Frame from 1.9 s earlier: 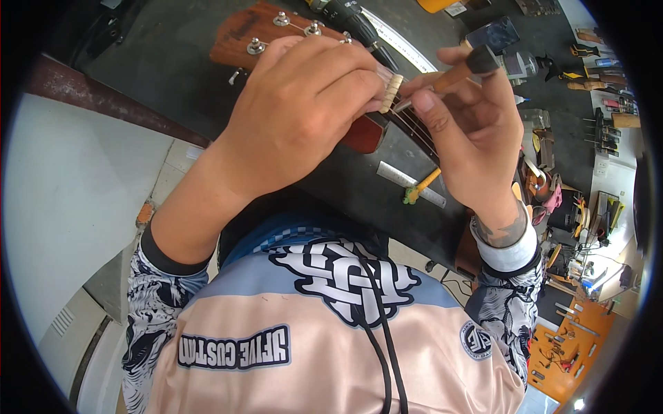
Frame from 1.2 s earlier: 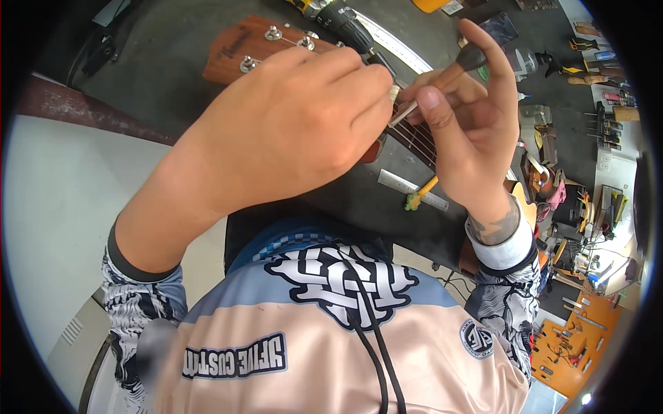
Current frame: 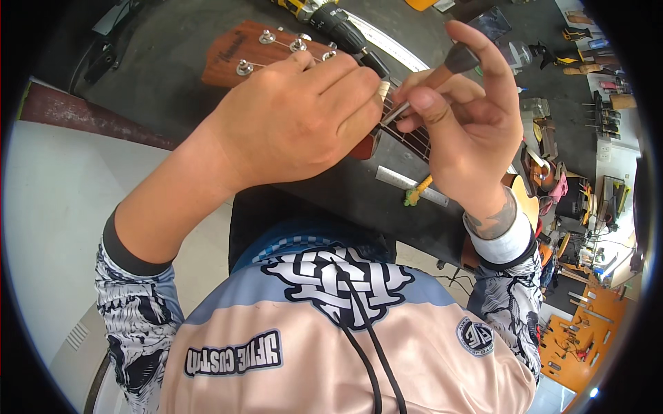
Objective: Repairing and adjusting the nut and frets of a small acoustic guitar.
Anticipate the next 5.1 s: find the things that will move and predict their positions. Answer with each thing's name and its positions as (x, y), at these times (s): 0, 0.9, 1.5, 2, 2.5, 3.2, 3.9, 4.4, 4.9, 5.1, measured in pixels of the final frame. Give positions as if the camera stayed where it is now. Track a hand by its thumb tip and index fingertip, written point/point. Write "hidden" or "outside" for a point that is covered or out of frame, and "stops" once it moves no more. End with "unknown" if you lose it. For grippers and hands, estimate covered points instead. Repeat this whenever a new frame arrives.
small wooden-handled tool with black cap: (434, 81) hidden hidden hidden (458, 156) stops
flat metal file with yellow handle: hidden hidden hidden (420, 117) (420, 117) (425, 114) (452, 155) (441, 161) (435, 150) (427, 155)
left hand: (346, 116)/(360, 95) (351, 123)/(368, 99) (345, 113)/(359, 95) (327, 154)/(351, 105) (302, 158)/(329, 134) (283, 159)/(268, 135) (380, 124)/(400, 99) (366, 121)/(382, 97) (335, 107)/(366, 83) (331, 117)/(354, 93)
right hand: (417, 85)/(446, 24) (389, 157)/(363, 181) (502, 97)/(529, 73) (464, 144)/(463, 136) (453, 121)/(453, 110) (443, 125)/(447, 118) (477, 179)/(464, 164) (505, 177)/(461, 154) (456, 183)/(472, 152) (454, 181)/(468, 158)

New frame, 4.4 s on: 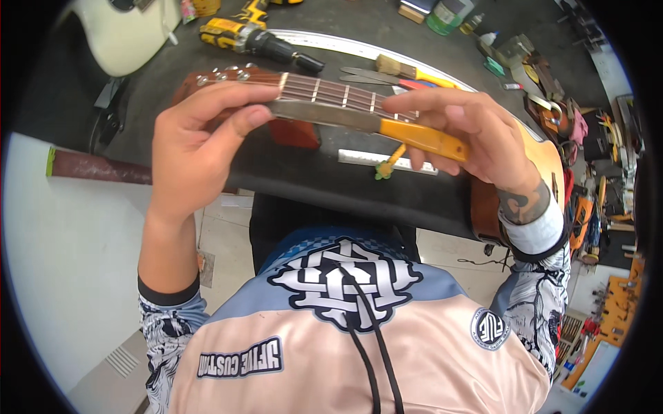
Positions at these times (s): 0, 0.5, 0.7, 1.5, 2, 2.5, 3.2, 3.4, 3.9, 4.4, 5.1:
flat metal file with yellow handle: (371, 122) (354, 112) (339, 118) (310, 133) (312, 134) (317, 145) (301, 143) (304, 143) (301, 150) (296, 145) (301, 153)
left hand: (266, 110)/(274, 87) (242, 110)/(249, 82) (237, 118)/(238, 93) (235, 126)/(235, 109) (239, 129)/(234, 110) (159, 81)/(159, 65) (125, 99)/(180, 79) (124, 101)/(180, 78) (126, 103)/(178, 82) (128, 104)/(177, 84) (132, 100)/(178, 87)
right hand: (450, 108)/(390, 106) (403, 140)/(395, 97) (392, 137)/(385, 103) (383, 153)/(352, 121) (389, 154)/(352, 122) (399, 161)/(353, 131) (381, 149)/(340, 119) (377, 153)/(339, 124) (380, 155)/(336, 126) (372, 155)/(333, 131) (383, 172)/(337, 130)

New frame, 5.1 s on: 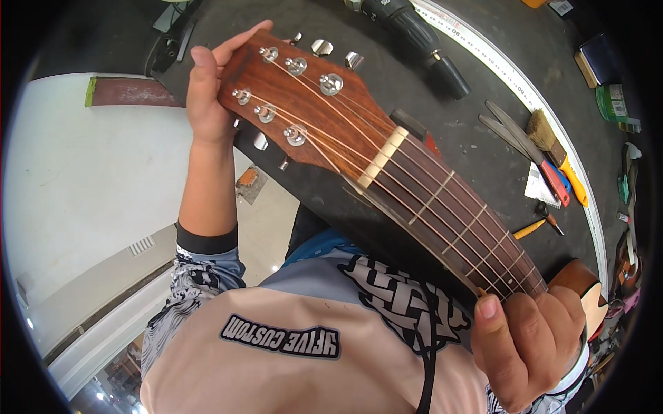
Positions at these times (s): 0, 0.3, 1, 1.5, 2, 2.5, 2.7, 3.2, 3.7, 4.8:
flat metal file with yellow handle: (427, 248) (427, 248) (428, 249) (417, 238) (416, 239) (396, 221) (415, 235) (406, 230) (418, 242) (433, 254)
right hand: (488, 311)/(485, 288) (487, 311)/(484, 290) (495, 312)/(482, 290) (492, 307)/(477, 282) (490, 307)/(482, 282) (470, 281)/(464, 256) (477, 310)/(483, 279) (466, 316)/(468, 269) (481, 320)/(478, 285) (495, 315)/(490, 291)

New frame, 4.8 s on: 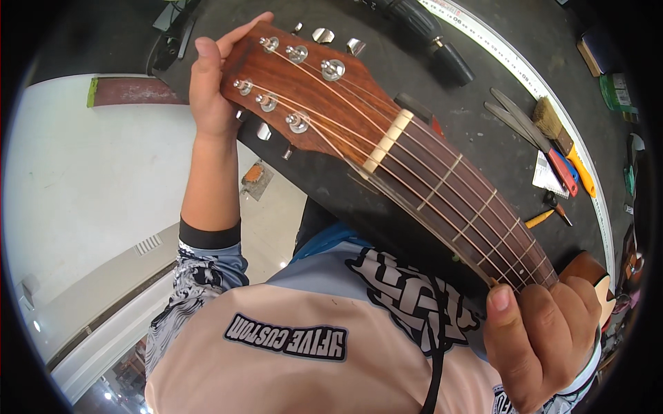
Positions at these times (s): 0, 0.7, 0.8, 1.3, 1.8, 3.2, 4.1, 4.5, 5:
flat metal file with yellow handle: (440, 237) (422, 221) (407, 213) (408, 215) (437, 238) (431, 236) (434, 232) (421, 223) (417, 224)
right hand: (505, 303)/(500, 274) (499, 287)/(480, 262) (491, 275)/(470, 254) (486, 292)/(473, 252) (506, 294)/(487, 276) (507, 283)/(487, 265) (499, 289)/(483, 273) (506, 278)/(490, 254) (483, 296)/(467, 275)

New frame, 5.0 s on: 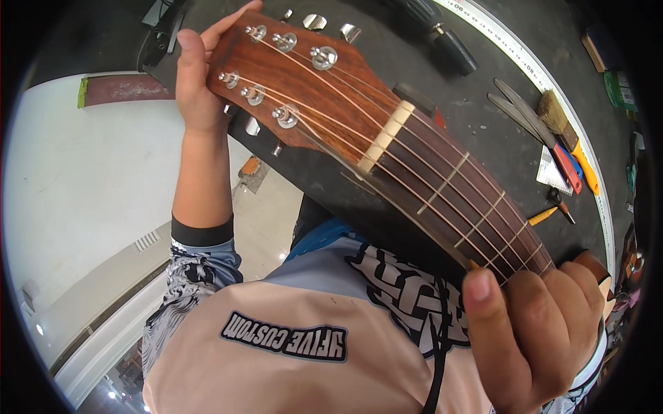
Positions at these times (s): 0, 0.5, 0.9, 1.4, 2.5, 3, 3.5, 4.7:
flat metal file with yellow handle: (416, 224) (536, 191) (595, 203) (565, 208) (565, 312) (565, 312) (565, 312) hidden
left hand: (164, 42)/(244, 10) (168, 35)/(248, 8) (171, 33)/(262, 7) (173, 36)/(266, 9) (367, 235)/(408, 229) (403, 200)/(426, 201) (420, 194)/(475, 219) (423, 230)/(462, 271)
right hand: (486, 304)/(471, 285) (567, 292)/(588, 273) (601, 263)/(616, 233) (573, 249)/(583, 228) (485, 307)/(501, 302) (483, 304)/(502, 300) (498, 276)/(508, 300) (524, 291)/(533, 301)

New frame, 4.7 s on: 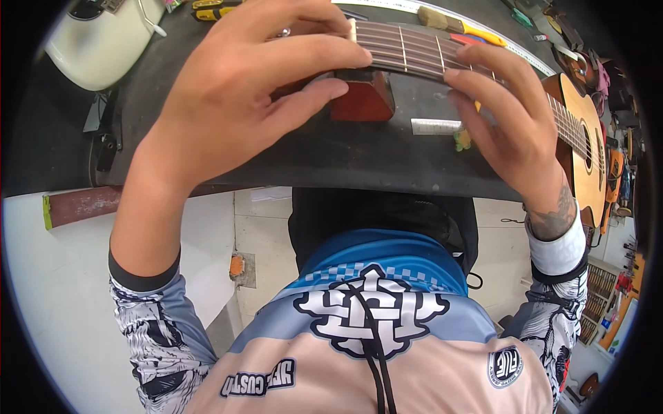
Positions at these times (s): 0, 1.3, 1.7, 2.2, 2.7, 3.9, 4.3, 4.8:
left hand: (333, 87)/(357, 62) (311, 65)/(334, 20) (317, 67)/(343, 18) (322, 70)/(344, 28) (327, 73)/(345, 32) (256, 129)/(253, 119) (275, 134)/(280, 111) (265, 153)/(257, 123)
right hand: (466, 95)/(455, 69) (443, 66)/(429, 41) (448, 59)/(425, 31) (446, 63)/(425, 35) (459, 72)/(441, 43) (332, 125)/(325, 109) (347, 132)/(354, 121) (412, 73)/(411, 53)

